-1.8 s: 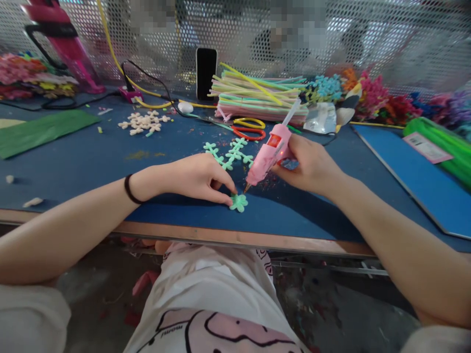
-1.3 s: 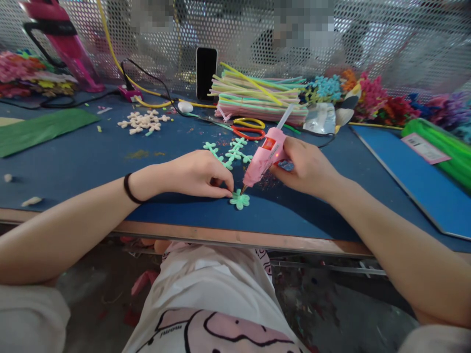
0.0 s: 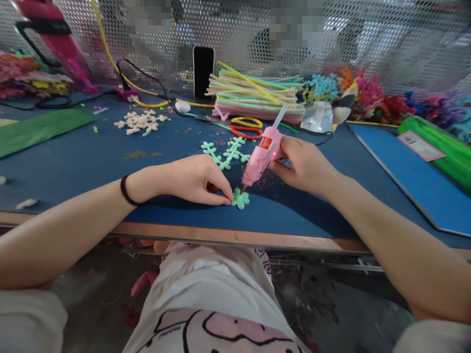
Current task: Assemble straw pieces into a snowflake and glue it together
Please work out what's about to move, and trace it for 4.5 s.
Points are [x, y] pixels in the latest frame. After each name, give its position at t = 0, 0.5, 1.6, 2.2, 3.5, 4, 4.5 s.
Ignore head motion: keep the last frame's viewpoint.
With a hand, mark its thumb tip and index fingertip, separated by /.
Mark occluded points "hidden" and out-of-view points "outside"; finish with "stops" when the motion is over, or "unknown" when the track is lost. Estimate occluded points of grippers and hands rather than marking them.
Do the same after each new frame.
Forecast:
pink hot glue gun: [263, 156] [264, 155] [263, 155] [265, 155] [285, 143] [287, 141] [291, 143]
mint green straw branch: [221, 162] [221, 162] [221, 162] [221, 162] [221, 162] [222, 161] [248, 172]
left hand: [227, 201]/[234, 209] [227, 201]/[235, 208] [227, 201]/[234, 209] [227, 201]/[233, 210] [217, 157]/[218, 157] [217, 160]/[214, 160] [250, 187]/[240, 174]
right hand: [272, 163]/[273, 159] [273, 162]/[273, 158] [275, 161]/[274, 159] [274, 162]/[273, 158] [286, 150]/[289, 127] [287, 136]/[282, 127] [253, 174]/[250, 172]

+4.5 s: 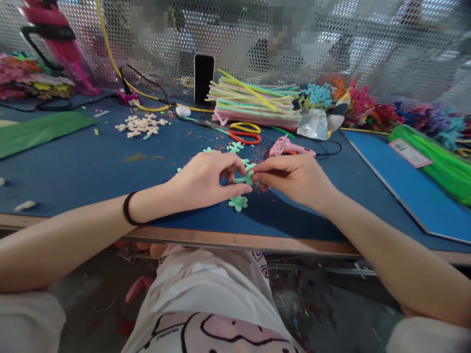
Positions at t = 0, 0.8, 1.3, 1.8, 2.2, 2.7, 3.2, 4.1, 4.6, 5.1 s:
mint green straw flower centre: [238, 202] [238, 202] [239, 194] stops
mint green straw branch: [247, 176] [259, 188] [259, 190] [257, 195] [257, 196] [257, 199] [255, 199] [259, 201] stops
left hand: [248, 191]/[239, 178] [227, 190]/[234, 179] [236, 198]/[242, 181] [235, 197]/[242, 182] [235, 197]/[242, 182] [237, 197]/[243, 183] [235, 196]/[242, 185] [236, 196]/[243, 183] [237, 196]/[243, 183] [230, 192]/[244, 184]
right hand: [251, 179]/[248, 176] [257, 187]/[258, 184] [257, 191]/[256, 188] [256, 194]/[254, 195] [255, 195]/[252, 198] [251, 194]/[251, 197] [250, 194]/[250, 197] [263, 196]/[258, 205] [259, 197]/[253, 204] [261, 185]/[267, 200]

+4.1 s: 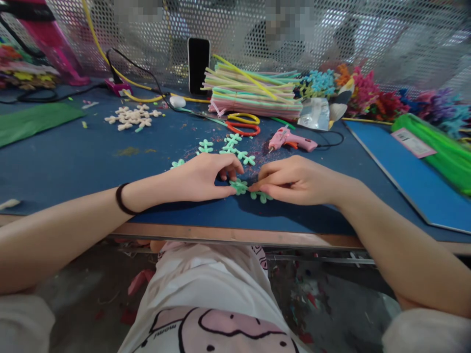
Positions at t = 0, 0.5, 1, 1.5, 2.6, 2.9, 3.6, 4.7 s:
pink hot glue gun: [288, 139] [288, 139] [288, 139] [288, 139] [284, 131] [274, 146] stops
mint green straw branch: [258, 195] [257, 195] [256, 198] [245, 203] [246, 206] stops
left hand: [234, 190]/[241, 177] [235, 190]/[241, 177] [228, 186]/[242, 177] [231, 179]/[238, 173] stops
right hand: [262, 190]/[257, 199] [258, 190]/[252, 198] [260, 178]/[267, 194] [262, 198]/[247, 199] [281, 153]/[285, 138] [277, 158]/[277, 150] [279, 158]/[282, 153] [280, 158]/[274, 152]

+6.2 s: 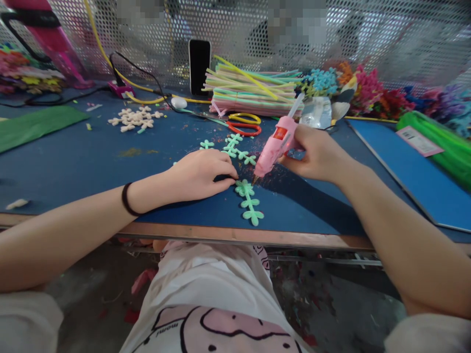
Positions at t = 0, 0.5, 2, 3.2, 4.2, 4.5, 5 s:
pink hot glue gun: [276, 147] [276, 148] [297, 139] stops
mint green straw branch: [247, 158] [247, 158] [247, 156] [245, 162] [260, 195] stops
left hand: [232, 179]/[236, 180] [234, 181]/[239, 182] [199, 128]/[220, 115] [230, 162]/[236, 164] [229, 181]/[238, 180] stops
right hand: [279, 157]/[278, 148] [278, 157]/[277, 147] [254, 160]/[251, 158] [252, 162]/[253, 167] [268, 202]/[269, 202] stops

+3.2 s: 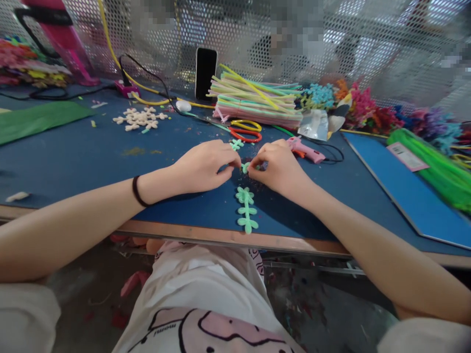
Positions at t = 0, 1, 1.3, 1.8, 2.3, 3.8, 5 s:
mint green straw branch: [247, 217] [247, 217] [247, 217] [247, 217] [247, 217] [235, 208] [223, 200]
mint green straw branch: [246, 168] [259, 200] [259, 200] [257, 201] [264, 203] [258, 210] [247, 210]
left hand: [231, 166]/[237, 169] [230, 185]/[238, 185] [229, 185]/[239, 184] [228, 186]/[238, 186] [231, 191]/[235, 194] [232, 189]/[220, 190] [222, 162]/[216, 164]
right hand: [253, 167]/[253, 172] [266, 207]/[268, 207] [266, 206]/[268, 208] [265, 207]/[266, 208] [270, 193]/[261, 194] [270, 193]/[251, 194] [288, 154]/[289, 149]

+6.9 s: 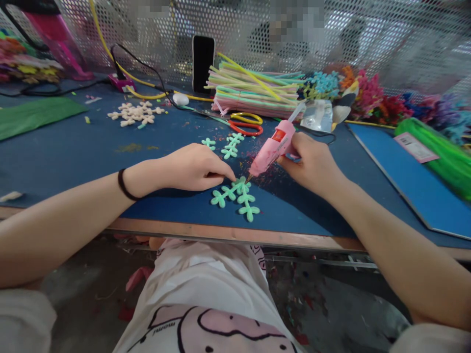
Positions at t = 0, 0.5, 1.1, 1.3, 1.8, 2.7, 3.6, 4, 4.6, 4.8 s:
pink hot glue gun: [274, 148] [274, 149] [275, 148] [275, 148] [275, 152] [274, 144] hidden hidden [297, 139] [297, 139]
mint green straw branch: [208, 144] [208, 144] [208, 144] [208, 144] [208, 144] hidden [204, 156] [212, 154] [260, 179] [267, 179]
left hand: [221, 176]/[234, 184] [221, 176]/[233, 184] [220, 176]/[232, 184] [220, 176]/[233, 185] [221, 177]/[235, 184] [219, 157]/[230, 155] [200, 153]/[202, 152] [205, 148]/[199, 155] [239, 166]/[241, 164] [238, 168]/[242, 164]

